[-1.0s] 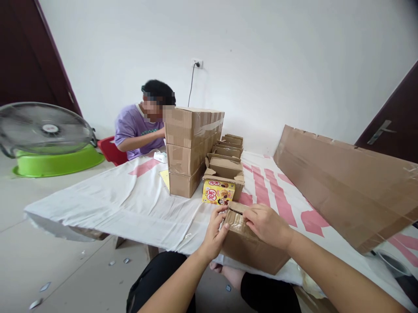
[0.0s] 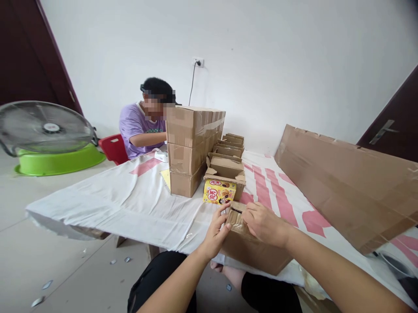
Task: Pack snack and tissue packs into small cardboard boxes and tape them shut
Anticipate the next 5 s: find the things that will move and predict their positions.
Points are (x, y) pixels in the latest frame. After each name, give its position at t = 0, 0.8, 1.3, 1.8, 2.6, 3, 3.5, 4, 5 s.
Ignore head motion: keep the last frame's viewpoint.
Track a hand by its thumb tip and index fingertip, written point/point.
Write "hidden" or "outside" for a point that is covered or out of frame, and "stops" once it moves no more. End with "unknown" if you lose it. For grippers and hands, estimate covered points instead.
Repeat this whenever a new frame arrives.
left hand: (231, 224)/(237, 221) (231, 224)/(236, 223) (231, 222)/(237, 216) (220, 226)/(232, 237) (234, 232)/(237, 232) stops
right hand: (249, 220)/(246, 225) (259, 205)/(259, 209) (310, 268)/(309, 275) (312, 269)/(311, 266) (266, 231)/(262, 222) (246, 212)/(242, 214) (249, 213)/(245, 216) (276, 217)/(274, 220) (272, 255)/(262, 241)

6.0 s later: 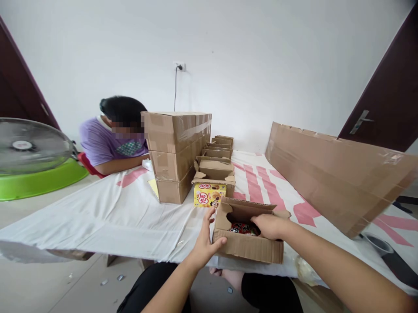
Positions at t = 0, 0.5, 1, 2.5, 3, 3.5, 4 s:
small cardboard box with torn flaps: (249, 233) (248, 234) (231, 223) (231, 216) stops
red snack pack: (243, 229) (242, 224) (279, 211) (260, 276) (260, 180) (245, 244) (236, 237)
left hand: (224, 238)/(215, 209) (225, 251)/(215, 203) (212, 238)/(200, 199) (242, 279)/(238, 252) (244, 186)/(236, 176) (234, 250)/(226, 235) (227, 243)/(217, 232)
right hand: (255, 238)/(251, 230) (254, 230)/(251, 224) (286, 227)/(286, 210) unknown

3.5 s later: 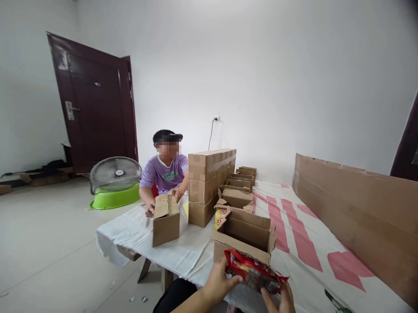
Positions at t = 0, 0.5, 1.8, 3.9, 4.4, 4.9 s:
small cardboard box with torn flaps: (244, 238) (244, 238) (229, 222) (232, 201) stops
red snack pack: (255, 273) (249, 269) (226, 250) (230, 217) stops
small cardboard box with taped top: (166, 219) (166, 219) (166, 219) (177, 221) (179, 222) (196, 238)
left hand: (245, 279)/(240, 264) (240, 273)/(232, 261) (223, 262)/(216, 234) (163, 209)/(165, 210) (169, 204)/(169, 204) (186, 222)/(181, 225)

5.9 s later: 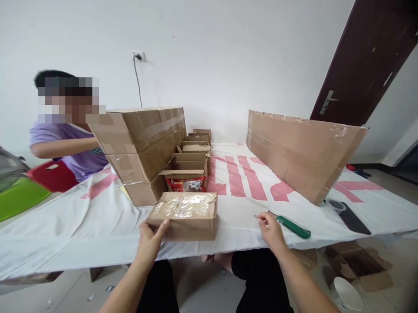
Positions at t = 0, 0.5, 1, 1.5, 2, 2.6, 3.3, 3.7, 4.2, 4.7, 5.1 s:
small cardboard box with taped top: (185, 217) (213, 211) (213, 212) (215, 210) (214, 208) (212, 209) stops
green utility knife: (291, 226) (291, 226) (288, 224) (280, 216) (231, 185) (199, 197) (228, 191) (244, 186) (250, 198) (255, 211) (255, 211)
small grey-white tag: (257, 217) hidden hidden hidden (267, 221) (267, 221) (267, 221) (267, 221) (267, 221) (267, 221) hidden
left hand: (168, 220)/(159, 216) (196, 234)/(189, 225) (192, 235)/(188, 226) (185, 209)/(182, 204) (187, 208)/(188, 201) (186, 207)/(188, 200) (185, 206)/(187, 199) (188, 209)/(191, 203) (187, 209)/(192, 202) (188, 208)/(194, 199) (187, 208)/(194, 199)
right hand: (260, 220)/(257, 219) (305, 219)/(301, 219) (299, 218)/(295, 217) (285, 218)/(282, 214) (246, 189)/(241, 184) (216, 194)/(202, 198) (245, 185)/(233, 190) (255, 187)/(249, 183) (255, 208)/(250, 208) (225, 187)/(221, 187) (202, 192)/(197, 197)

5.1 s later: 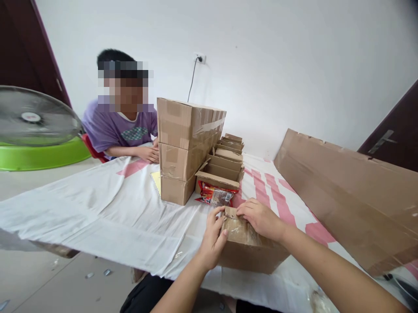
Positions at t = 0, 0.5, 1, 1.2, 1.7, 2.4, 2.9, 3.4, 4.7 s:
left hand: (227, 229)/(233, 218) (227, 229)/(232, 218) (227, 229)/(231, 219) (227, 232)/(229, 225) (227, 230)/(232, 236) stops
right hand: (244, 214)/(237, 218) (253, 222)/(248, 224) (308, 276)/(318, 288) (318, 301)/(323, 312) (288, 242)/(283, 238) (250, 221)/(244, 223) (247, 221)/(246, 226) (251, 222)/(245, 222) (285, 241)/(281, 245)

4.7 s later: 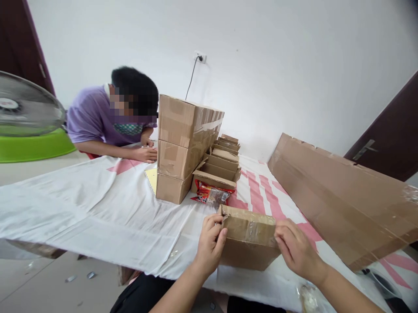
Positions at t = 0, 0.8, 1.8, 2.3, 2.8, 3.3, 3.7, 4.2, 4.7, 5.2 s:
left hand: (225, 228)/(229, 233) (221, 237)/(228, 241) (224, 242)/(228, 240) stops
right hand: (279, 238)/(275, 242) (305, 273)/(303, 277) (238, 226)/(234, 220) (240, 222)/(235, 223) (240, 217)/(235, 219) (237, 219)/(234, 221) (243, 221)/(241, 224) (243, 219)/(240, 217) (240, 222)/(238, 226) (242, 207)/(245, 211)

